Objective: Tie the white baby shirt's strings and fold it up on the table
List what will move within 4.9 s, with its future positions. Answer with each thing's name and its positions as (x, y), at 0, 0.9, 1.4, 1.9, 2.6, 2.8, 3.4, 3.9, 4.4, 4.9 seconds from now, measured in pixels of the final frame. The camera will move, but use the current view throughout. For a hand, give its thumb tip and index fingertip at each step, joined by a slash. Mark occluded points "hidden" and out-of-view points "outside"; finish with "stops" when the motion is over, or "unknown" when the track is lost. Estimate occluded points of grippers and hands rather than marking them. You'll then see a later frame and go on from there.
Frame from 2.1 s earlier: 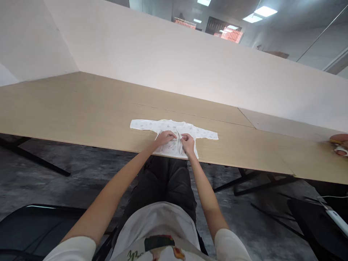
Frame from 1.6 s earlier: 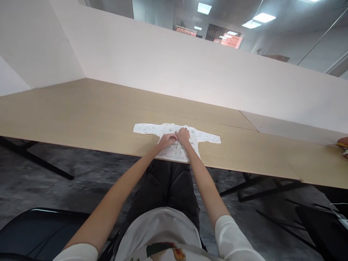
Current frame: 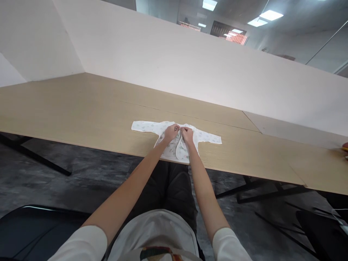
left hand: (178, 129)/(180, 128) (179, 128)/(180, 128) (180, 129)/(181, 128) (179, 128)/(181, 129) (177, 128)/(178, 130) (175, 129)/(176, 130) (178, 136)/(180, 135) stops

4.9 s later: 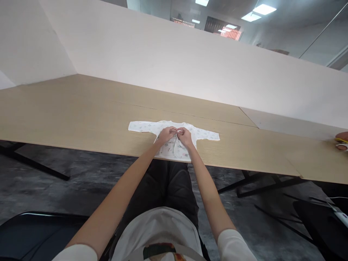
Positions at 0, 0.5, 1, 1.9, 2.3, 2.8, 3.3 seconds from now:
left hand: (177, 132)/(179, 132) (176, 133)/(178, 132) (174, 134)/(177, 132) (174, 143)/(176, 143) stops
right hand: (179, 135)/(177, 130) (179, 134)/(179, 130) (180, 134)/(179, 131) (178, 143)/(177, 139) stops

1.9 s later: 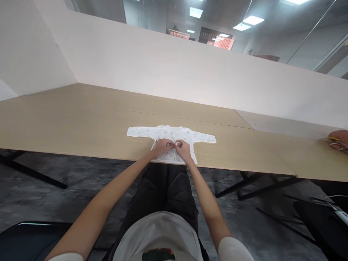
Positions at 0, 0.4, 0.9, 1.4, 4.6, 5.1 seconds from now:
left hand: (173, 146)/(175, 146) (174, 145)/(174, 145) (175, 144)/(175, 144) (173, 145)/(174, 145) (171, 145)/(173, 145) (156, 129)/(157, 127)

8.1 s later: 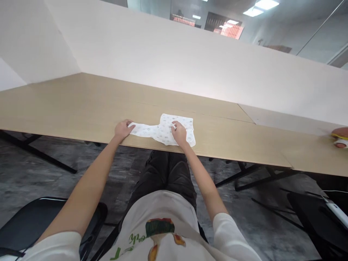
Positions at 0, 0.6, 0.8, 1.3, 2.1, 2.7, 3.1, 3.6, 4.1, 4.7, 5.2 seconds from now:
white patterned baby shirt: (176, 130) (174, 130) (177, 130) (177, 131) (178, 128) (177, 131) (177, 131) (177, 131) (177, 132) (181, 109) (176, 132)
left hand: (135, 125)/(132, 123) (161, 113)/(160, 109) (187, 134)/(188, 128) (157, 139)/(163, 140) (163, 120)/(163, 120) (163, 124)/(164, 125) (163, 123)/(162, 125) (163, 123)/(163, 124) (163, 124)/(163, 124) (162, 93)/(162, 95) (164, 106)/(162, 109)
right hand: (174, 127)/(172, 123) (148, 191)/(144, 189) (151, 188)/(148, 188) (193, 147)/(188, 144) (200, 122)/(197, 123) (192, 127)/(192, 127) (193, 127)/(193, 128) (192, 126)/(192, 126) (192, 127)/(191, 127) (206, 102)/(206, 107) (195, 112)/(198, 112)

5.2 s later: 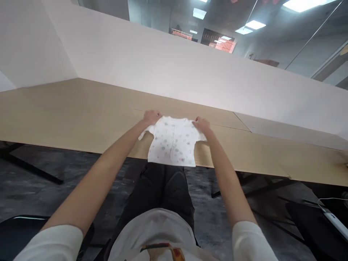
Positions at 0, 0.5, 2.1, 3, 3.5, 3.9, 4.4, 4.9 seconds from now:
white patterned baby shirt: (173, 141) (172, 148) (174, 148) (174, 147) stops
left hand: (162, 115)/(159, 117) (145, 130)/(143, 130) (140, 128)/(139, 129) (139, 122)/(135, 124) (140, 115)/(135, 120) (146, 114)/(143, 113) (174, 131)/(175, 132) (172, 132)/(175, 130)
right hand: (193, 121)/(196, 121) (201, 141)/(201, 139) (206, 138)/(206, 137) (215, 139)/(214, 137) unknown

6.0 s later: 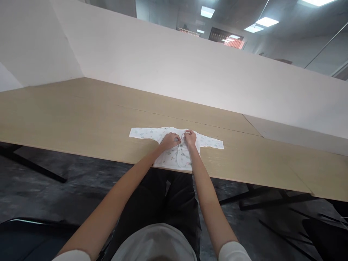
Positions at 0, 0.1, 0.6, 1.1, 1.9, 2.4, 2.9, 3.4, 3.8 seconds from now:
left hand: (180, 141)/(180, 142) (180, 142)/(180, 143) (180, 141)/(180, 142) (179, 141)/(181, 141) (181, 147)/(175, 150) (178, 150)/(177, 152) (178, 150)/(179, 151) (179, 152)/(178, 152) (179, 145)/(178, 139)
right hand: (185, 134)/(185, 131) (185, 135)/(184, 133) (182, 142)/(181, 140) (184, 141)/(183, 138) (185, 139)/(185, 137) (181, 152)/(178, 149) (182, 151)/(183, 147) (180, 150)/(181, 146) (188, 149)/(188, 146)

